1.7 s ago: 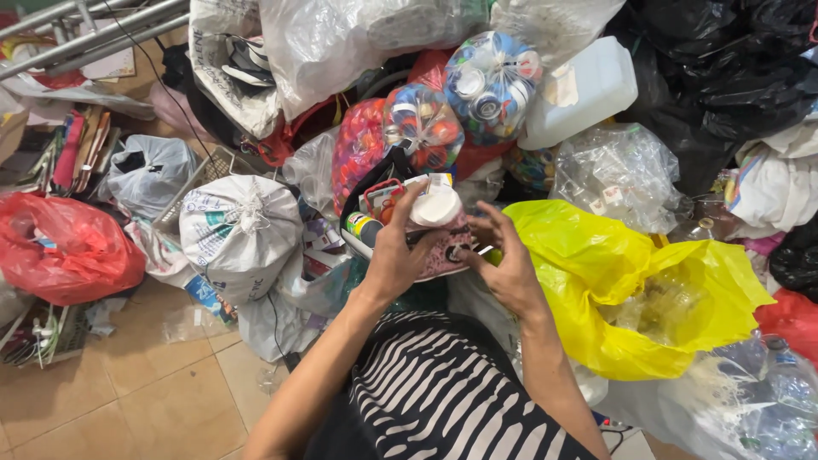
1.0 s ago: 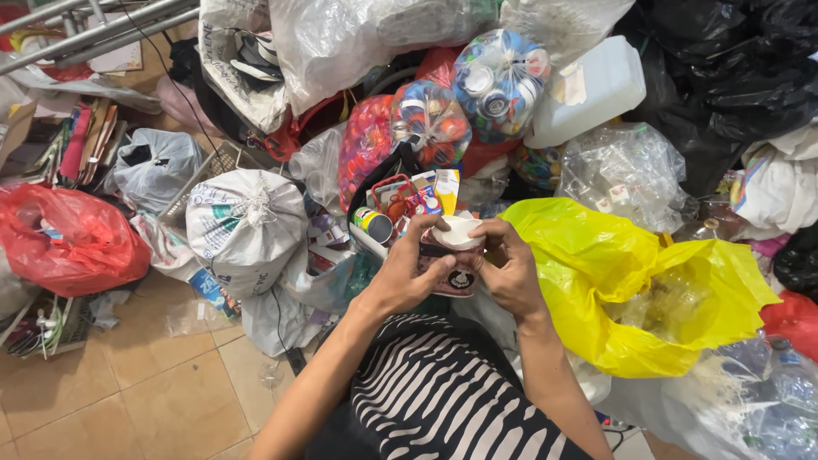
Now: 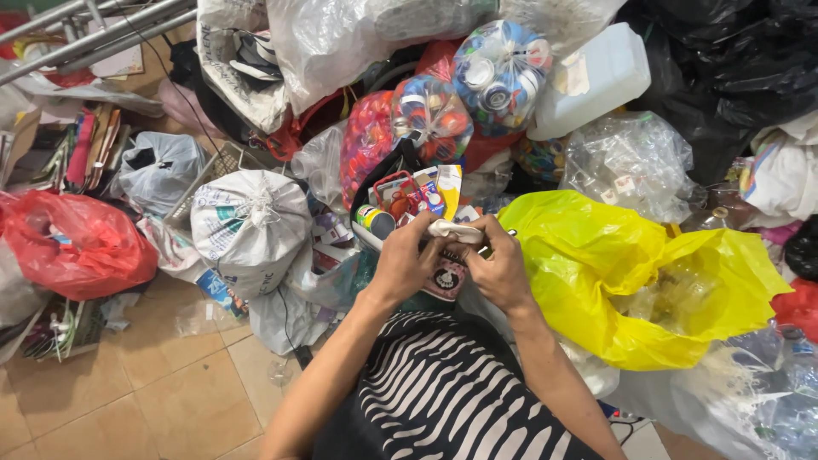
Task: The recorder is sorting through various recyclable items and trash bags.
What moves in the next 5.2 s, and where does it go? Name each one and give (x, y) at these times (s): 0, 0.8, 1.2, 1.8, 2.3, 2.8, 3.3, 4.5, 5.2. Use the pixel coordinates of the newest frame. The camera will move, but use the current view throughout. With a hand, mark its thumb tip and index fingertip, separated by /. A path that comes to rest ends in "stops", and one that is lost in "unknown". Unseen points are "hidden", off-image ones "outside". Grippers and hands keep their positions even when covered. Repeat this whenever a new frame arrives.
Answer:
pink patterned paper cup: (450, 262) (496, 267) (542, 276) (575, 269) (574, 274) (534, 266) (462, 216) (429, 224) (429, 224)
left hand: (442, 237)/(438, 222) (485, 226)/(483, 230) (547, 231)/(536, 241) (581, 233)/(572, 238) (578, 233)/(567, 247) (498, 243)/(502, 247) (385, 328)/(386, 320) (353, 274)/(353, 281) (355, 270)/(355, 281)
right hand: (455, 243)/(463, 232) (503, 243)/(501, 236) (549, 256)/(534, 248) (585, 250)/(575, 237) (583, 239)/(571, 237) (563, 272)/(547, 249) (504, 234)/(498, 233) (404, 325)/(402, 323) (454, 360)/(453, 357)

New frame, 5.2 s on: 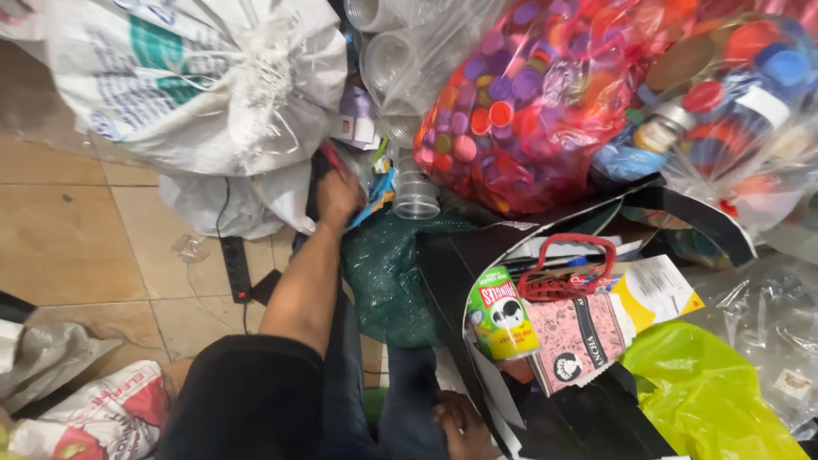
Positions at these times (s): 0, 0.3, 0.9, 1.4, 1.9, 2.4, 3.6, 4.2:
red and white Beng-Beng cardboard box: (340, 160) (345, 179) outside outside outside outside hidden hidden
left hand: (355, 175)/(346, 184) (350, 206)/(337, 206) outside outside outside unknown
right hand: (444, 407)/(441, 394) (434, 431)/(431, 414) outside outside outside outside unknown

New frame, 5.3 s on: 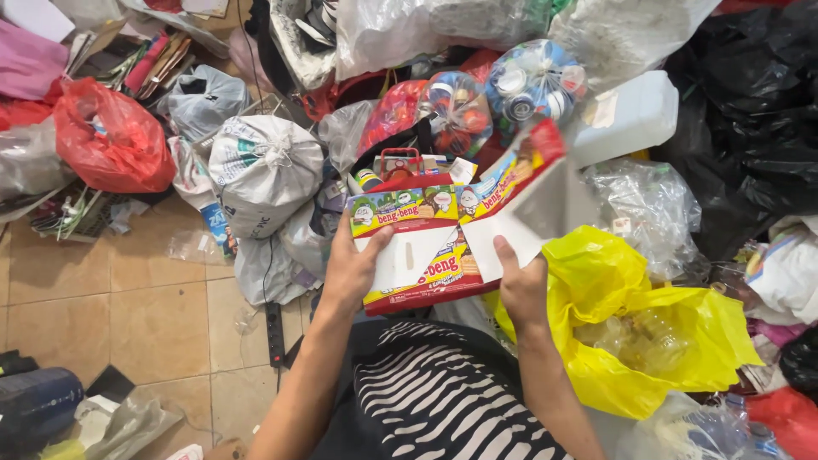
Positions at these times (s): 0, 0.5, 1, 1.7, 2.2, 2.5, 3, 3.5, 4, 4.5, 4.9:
red and white Beng-Beng cardboard box: (454, 236) (458, 233) (431, 238) (439, 250) (421, 269) (422, 282) (422, 289) (425, 279) (442, 272) (443, 265) (450, 246)
left hand: (393, 229)/(379, 207) (384, 233)/(374, 211) (415, 234)/(391, 216) (421, 247)/(406, 227) (394, 269)/(393, 256) (409, 278)/(396, 266) (435, 284)/(427, 258) (421, 270)/(418, 262) (450, 267)/(449, 264) (443, 240)/(435, 233) (458, 239)/(447, 222)
right hand: (498, 242)/(498, 231) (502, 240)/(502, 231) (491, 270)/(471, 227) (475, 264)/(478, 252) (448, 278)/(447, 264) (457, 275)/(450, 265) (449, 290)/(441, 282) (450, 280)/(445, 269) (456, 277)/(453, 270) (452, 272)/(458, 263) (460, 260)/(458, 250)

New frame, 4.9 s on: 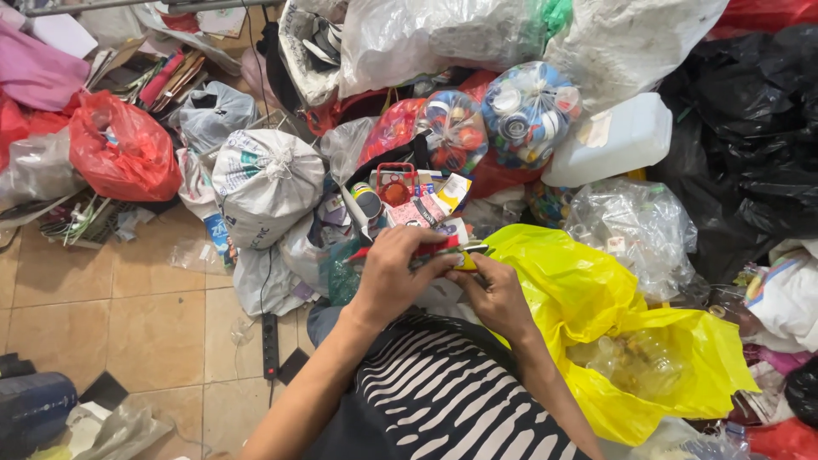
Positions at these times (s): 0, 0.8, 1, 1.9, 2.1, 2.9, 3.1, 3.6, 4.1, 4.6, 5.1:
red and white Beng-Beng cardboard box: (441, 262) (443, 254) (447, 246) (430, 261) (417, 271) (396, 247) (393, 233) (384, 227) (457, 213) (418, 205) (418, 205)
left hand: (448, 255)/(438, 238) (446, 247)/(439, 228) (431, 236)/(418, 204) (405, 230)/(394, 213) (381, 237)/(367, 240) (332, 227)/(314, 212) (355, 248)/(353, 244) (331, 230)/(337, 227) (323, 213)/(332, 216) (329, 215)/(340, 218) (335, 220)/(341, 222)
right hand: (451, 275)/(450, 266) (456, 254)/(453, 228) (477, 237)/(479, 215) (475, 233)/(479, 251) (466, 237)/(463, 255) (448, 237)/(438, 245) (439, 230)/(432, 230) (419, 240)/(420, 233) (457, 228)/(465, 219) (435, 251)/(431, 250) (475, 189)/(476, 186)

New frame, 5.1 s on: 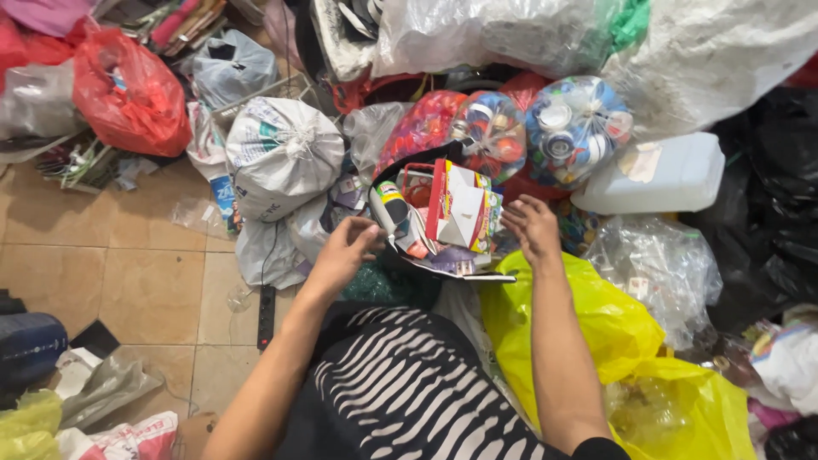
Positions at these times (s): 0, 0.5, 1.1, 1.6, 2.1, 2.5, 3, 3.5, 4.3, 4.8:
black tote bag with white trim holding packaging: (433, 215) (452, 209) (443, 211) (441, 221) (429, 238) (438, 230) stops
left hand: (373, 226)/(376, 225) (410, 212)/(383, 199) (372, 202)/(371, 209) (365, 205)/(371, 215) (368, 219)/(370, 227) (297, 260)/(297, 265) (309, 293)/(288, 287) (307, 290)/(307, 290) (333, 214)/(331, 216) (353, 208)/(355, 195)
right hand: (519, 203)/(519, 196) (519, 184)/(522, 190) (495, 182)/(482, 186) (489, 184)/(480, 204) (463, 197)/(461, 208) (473, 192)/(482, 199) (530, 193)/(516, 198) (400, 257)/(386, 252) (328, 269)/(336, 269) (348, 329)/(355, 325)

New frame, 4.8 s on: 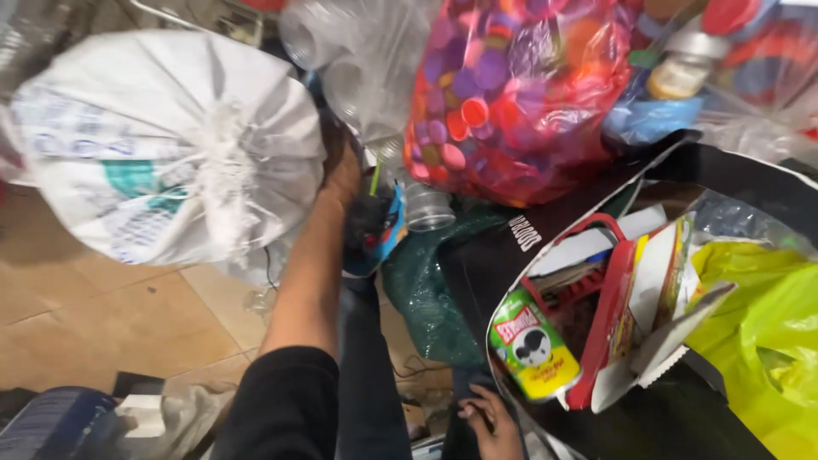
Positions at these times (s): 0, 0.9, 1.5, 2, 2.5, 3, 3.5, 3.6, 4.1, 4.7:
flattened purple and white carton: (360, 187) (376, 241) outside outside hidden outside hidden hidden hidden hidden
left hand: (356, 160)/(346, 133) (365, 259)/(357, 246) outside outside outside outside unknown
right hand: (469, 410)/(471, 390) (485, 446)/(481, 426) outside outside outside unknown

